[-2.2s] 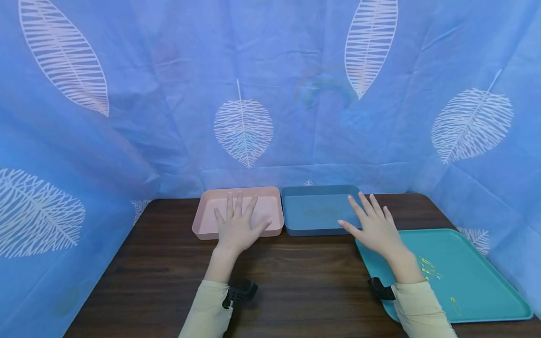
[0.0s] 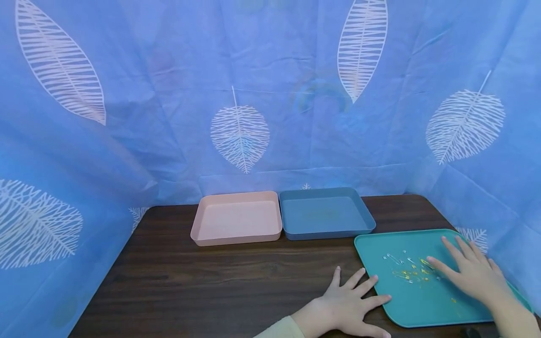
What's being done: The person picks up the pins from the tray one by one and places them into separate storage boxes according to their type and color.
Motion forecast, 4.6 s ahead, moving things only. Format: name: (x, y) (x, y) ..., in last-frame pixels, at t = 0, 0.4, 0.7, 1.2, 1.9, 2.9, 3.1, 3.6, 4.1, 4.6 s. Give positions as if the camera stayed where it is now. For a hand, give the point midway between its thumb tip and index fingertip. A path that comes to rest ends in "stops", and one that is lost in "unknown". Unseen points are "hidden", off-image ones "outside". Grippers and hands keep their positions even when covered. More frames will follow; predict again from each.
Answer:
teal flat tray: (442, 276) (437, 276) (428, 278) (403, 282) (359, 284) (320, 285) (319, 285) (312, 284) (295, 284) (296, 283)
left hand: (396, 314) (392, 315) (381, 315) (356, 318) (312, 313) (272, 303) (274, 300) unknown
right hand: (445, 246) (458, 259) (459, 269) (454, 281) (420, 294) (366, 304) (372, 303) (363, 299) (346, 299) (335, 280)

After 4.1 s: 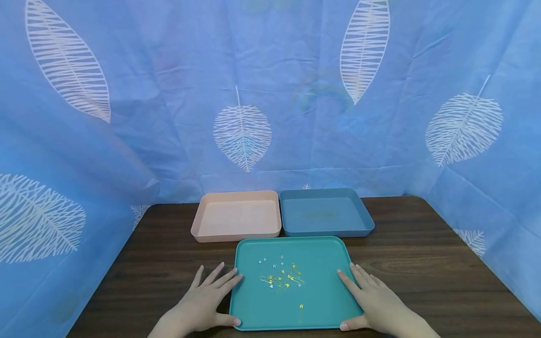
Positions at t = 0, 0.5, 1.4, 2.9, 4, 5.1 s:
small gold pin: (293, 266) (293, 266) (293, 266) (292, 266) (284, 257) (266, 223)
left hand: (250, 298) (253, 265) unknown
right hand: (345, 298) (335, 278) (312, 256) (300, 271) (297, 257) (278, 219)

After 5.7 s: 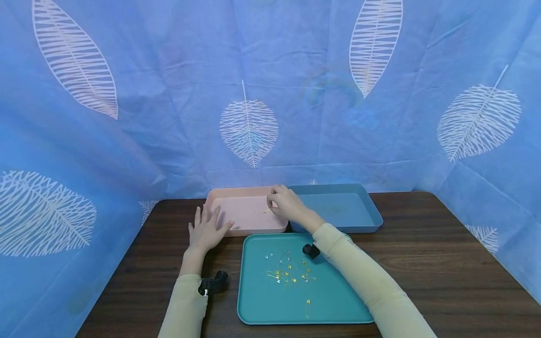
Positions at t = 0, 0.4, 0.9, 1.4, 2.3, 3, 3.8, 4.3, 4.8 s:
right hand: (277, 209) (276, 206) (275, 205) (279, 207) (292, 227) (292, 257) (297, 270) stops

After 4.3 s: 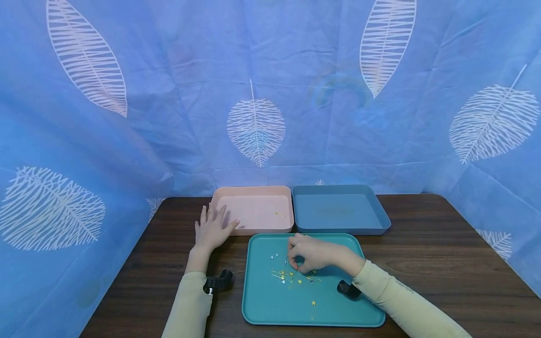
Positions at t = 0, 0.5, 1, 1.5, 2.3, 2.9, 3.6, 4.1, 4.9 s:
small gold pin: (297, 269) (295, 268) (292, 258) (285, 240) (276, 222) (272, 219) stops
right hand: (305, 270) (302, 268) (299, 255) (294, 236) (285, 217) (280, 213) (278, 213) (284, 212) (294, 225)

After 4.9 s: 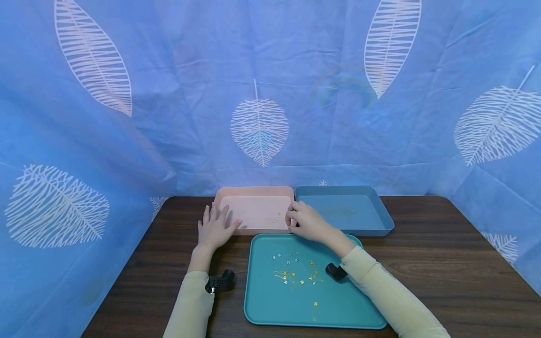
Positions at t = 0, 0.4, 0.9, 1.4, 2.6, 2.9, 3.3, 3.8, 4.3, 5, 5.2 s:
small gold pin: (312, 264) (312, 264) (312, 264) (312, 264) (309, 268) (305, 261) (296, 253) (284, 237) (276, 224) (268, 213) (266, 212)
right hand: (296, 226) (303, 238) (312, 255) (319, 264) (320, 261) (315, 256) (306, 247) (297, 233) (290, 219) (280, 209) (279, 208)

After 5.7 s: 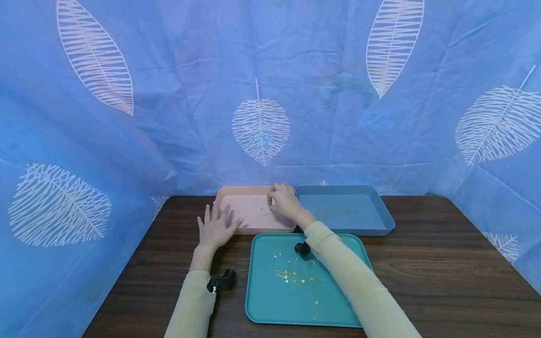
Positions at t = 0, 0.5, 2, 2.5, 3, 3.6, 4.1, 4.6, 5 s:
small gold pin: (310, 265) (310, 265) (310, 265) (310, 265) (310, 265) (311, 263) (311, 265) (303, 258) (296, 248)
right hand: (278, 206) (277, 205) (294, 218) (301, 237) (310, 258) (318, 264) (320, 265) (311, 255) (305, 243)

